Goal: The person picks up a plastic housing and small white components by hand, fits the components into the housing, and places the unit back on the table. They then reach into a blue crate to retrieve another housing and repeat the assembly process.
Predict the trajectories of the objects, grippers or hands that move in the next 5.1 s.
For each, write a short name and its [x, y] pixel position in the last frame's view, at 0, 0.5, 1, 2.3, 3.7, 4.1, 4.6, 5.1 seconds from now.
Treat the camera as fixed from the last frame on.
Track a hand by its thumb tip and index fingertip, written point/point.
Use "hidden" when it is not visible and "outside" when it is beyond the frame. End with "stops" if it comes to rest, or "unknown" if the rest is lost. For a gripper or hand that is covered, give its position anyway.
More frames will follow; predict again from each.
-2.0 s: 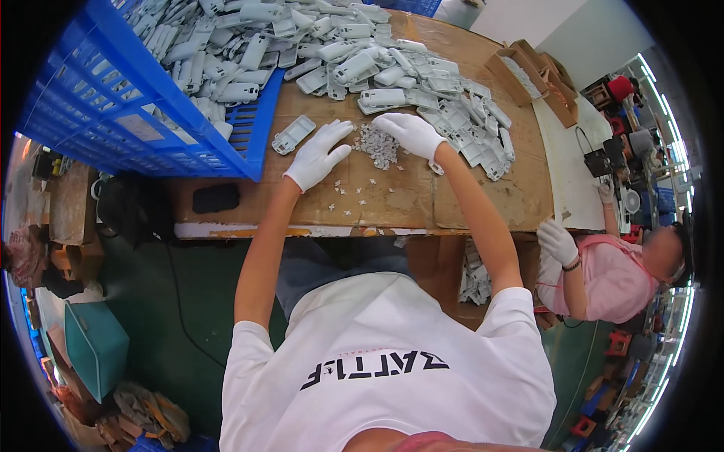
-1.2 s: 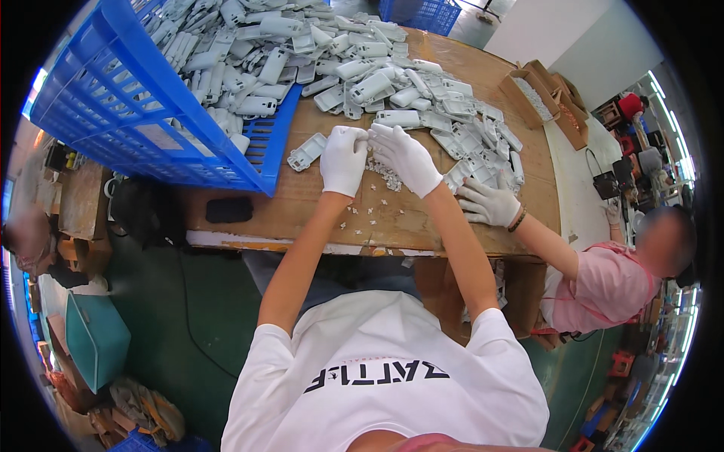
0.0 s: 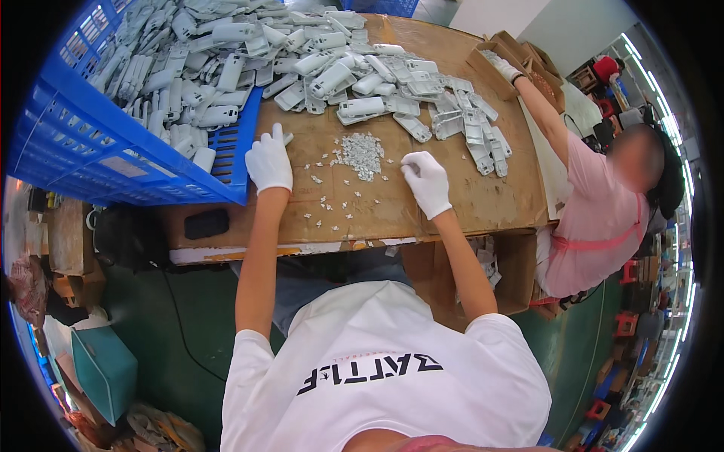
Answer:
white plastic housing: [281, 141] [301, 155] [290, 162] [338, 219] [306, 236] [264, 284] [268, 281] [261, 292]
left hand: [277, 145]/[275, 133] [289, 158]/[298, 156] [298, 176]/[293, 165] [334, 219]/[330, 195] [294, 232]/[291, 221] [250, 278]/[246, 269] [259, 278]/[256, 257] [254, 283]/[260, 272]
right hand: [406, 168]/[406, 164] [384, 181]/[385, 177] [386, 192]/[388, 186] [338, 211]/[336, 197] [338, 239]/[330, 214] [330, 274]/[315, 265] [340, 295]/[330, 291] [334, 293]/[325, 289]

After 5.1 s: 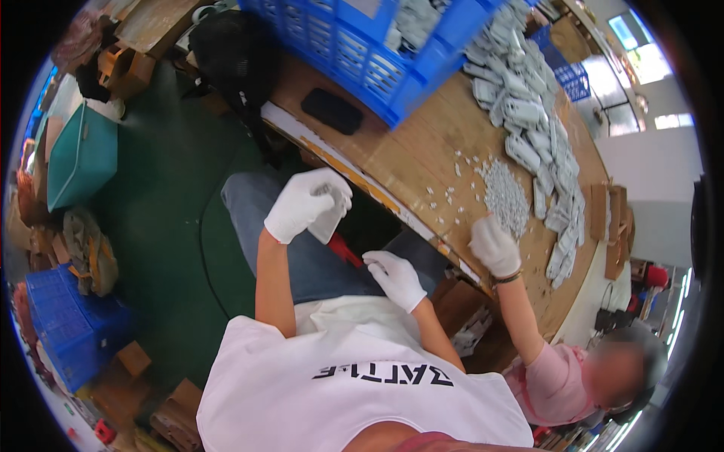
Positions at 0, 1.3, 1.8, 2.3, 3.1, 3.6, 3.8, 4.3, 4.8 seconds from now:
white plastic housing: [328, 216] [285, 227] [305, 216] [295, 240] [298, 220] [404, 263] [437, 232] [453, 224] [457, 218]
left hand: [330, 203]/[345, 198] [293, 210]/[295, 214] [304, 209]/[306, 214] [306, 212]/[308, 216] [305, 223]/[313, 225] [413, 261]/[433, 262] [442, 224]/[456, 207] [452, 224]/[458, 202] [460, 220]/[466, 201]
right hand: [373, 266]/[368, 256] [349, 209]/[357, 200] [345, 209]/[344, 208] [336, 214]/[341, 208] [325, 239]/[326, 237] [499, 209]/[501, 203] [503, 209]/[504, 205] [492, 219]/[496, 208] [461, 213]/[457, 193]

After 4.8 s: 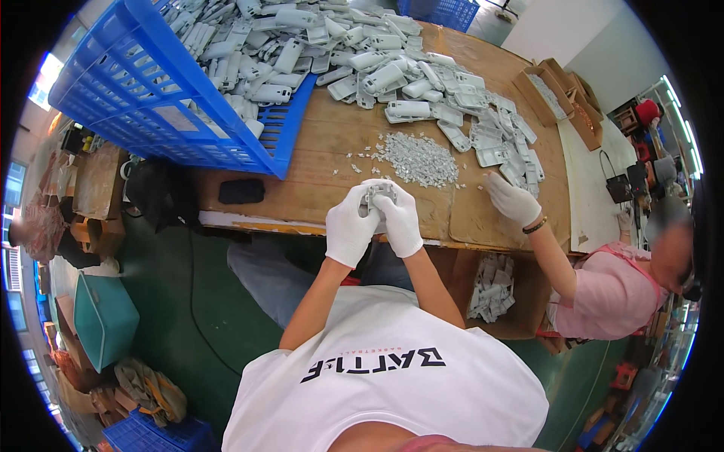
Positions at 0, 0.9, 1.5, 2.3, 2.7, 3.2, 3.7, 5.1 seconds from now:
white plastic housing: [377, 206] [391, 203] [402, 203] [378, 202] [417, 187] [494, 198] [561, 220] hidden
white plastic housing: [408, 110] [408, 110] [408, 110] [408, 110] [408, 110] [402, 108] [400, 103] [394, 195]
left hand: [378, 206]/[375, 188] [392, 206]/[389, 187] [405, 210]/[403, 191] [372, 200]/[365, 175] [413, 187]/[407, 166] [394, 116]/[395, 97] [390, 95]/[391, 93] [398, 196]/[391, 182]
right hand: [378, 200]/[365, 187] [393, 200]/[382, 183] [405, 202]/[394, 189] [390, 221]/[403, 194] [413, 217]/[418, 210] [483, 221]/[487, 220] [550, 223]/[551, 226] [412, 194]/[413, 187]

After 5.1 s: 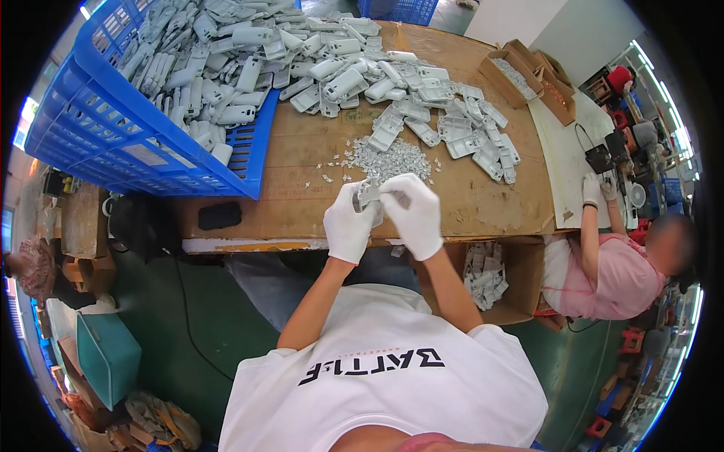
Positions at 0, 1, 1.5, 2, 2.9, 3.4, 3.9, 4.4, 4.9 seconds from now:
white plastic housing: [369, 200] [360, 207] [360, 206] [360, 207] [411, 193] [481, 170] [544, 163] [556, 158] [556, 158]
white plastic housing: [385, 133] [385, 133] [385, 133] [385, 133] [385, 133] [385, 133] [382, 133] [380, 134] [364, 142]
left hand: [372, 200]/[365, 188] [359, 201]/[356, 191] [366, 206]/[360, 190] [366, 211]/[360, 194] [385, 212]/[381, 194] [400, 197]/[396, 177] [402, 121]/[389, 109] [377, 118]/[376, 121] [362, 127]/[355, 118]
right hand: [385, 197]/[386, 190] [368, 198]/[362, 179] [368, 198]/[360, 186] [364, 201]/[355, 190] [384, 205]/[377, 192] [415, 204]/[434, 173] [519, 181]/[523, 178] [440, 174]/[442, 167] [441, 177]/[440, 176]

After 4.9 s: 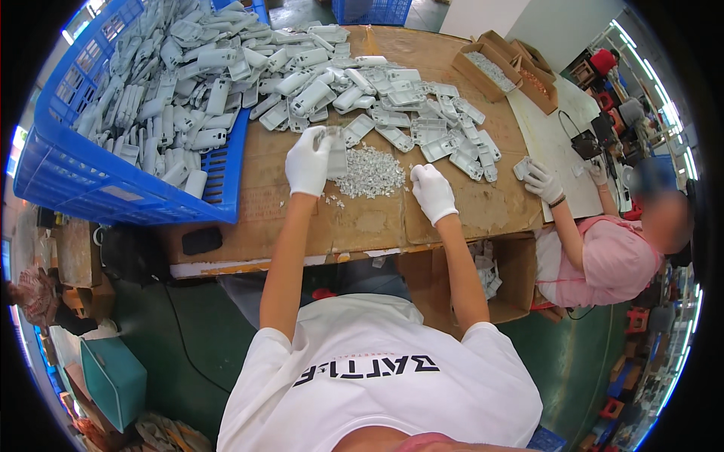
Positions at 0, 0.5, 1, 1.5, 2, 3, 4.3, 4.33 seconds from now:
white plastic housing: [334, 154] [336, 214] [334, 218] [333, 220] [345, 222] [346, 215] stops
left hand: [329, 139]/[322, 130] [343, 213]/[339, 190] [338, 219]/[336, 196] [337, 222]/[336, 200] [349, 225]/[345, 202] [353, 214]/[341, 193] [345, 210]/[343, 197] [345, 210]/[343, 197]
right hand: [417, 180]/[417, 179] [410, 194]/[407, 191] [422, 174]/[421, 172] [415, 183]/[413, 180] [417, 185]/[414, 179] [357, 207]/[353, 203] [356, 210]/[348, 191] [356, 210]/[348, 192]

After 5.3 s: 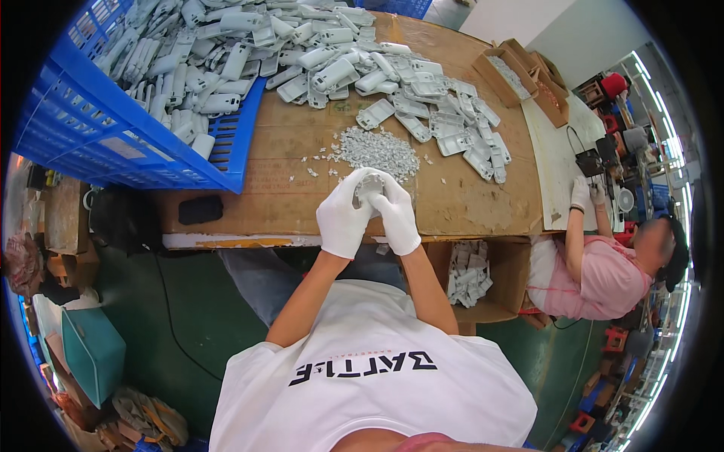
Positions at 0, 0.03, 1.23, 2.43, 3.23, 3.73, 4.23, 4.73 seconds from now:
white plastic housing: [369, 192] [369, 192] [417, 179] [535, 181] hidden hidden hidden hidden
white plastic housing: [374, 114] [374, 114] [374, 114] [299, 155] [358, 189] [366, 194] [358, 199] [352, 198]
left hand: [369, 195]/[370, 171] [369, 195]/[370, 171] [411, 180]/[402, 153] [291, 140]/[296, 134] [361, 195]/[354, 177] [370, 194]/[364, 182] [363, 203]/[358, 187] [355, 201]/[352, 185]
right hand: [372, 191]/[366, 177] [371, 191]/[365, 177] [404, 205]/[418, 195] [411, 181]/[414, 180] [405, 179]/[404, 180] [401, 188]/[399, 188] [369, 196]/[367, 189] [360, 195]/[360, 190]

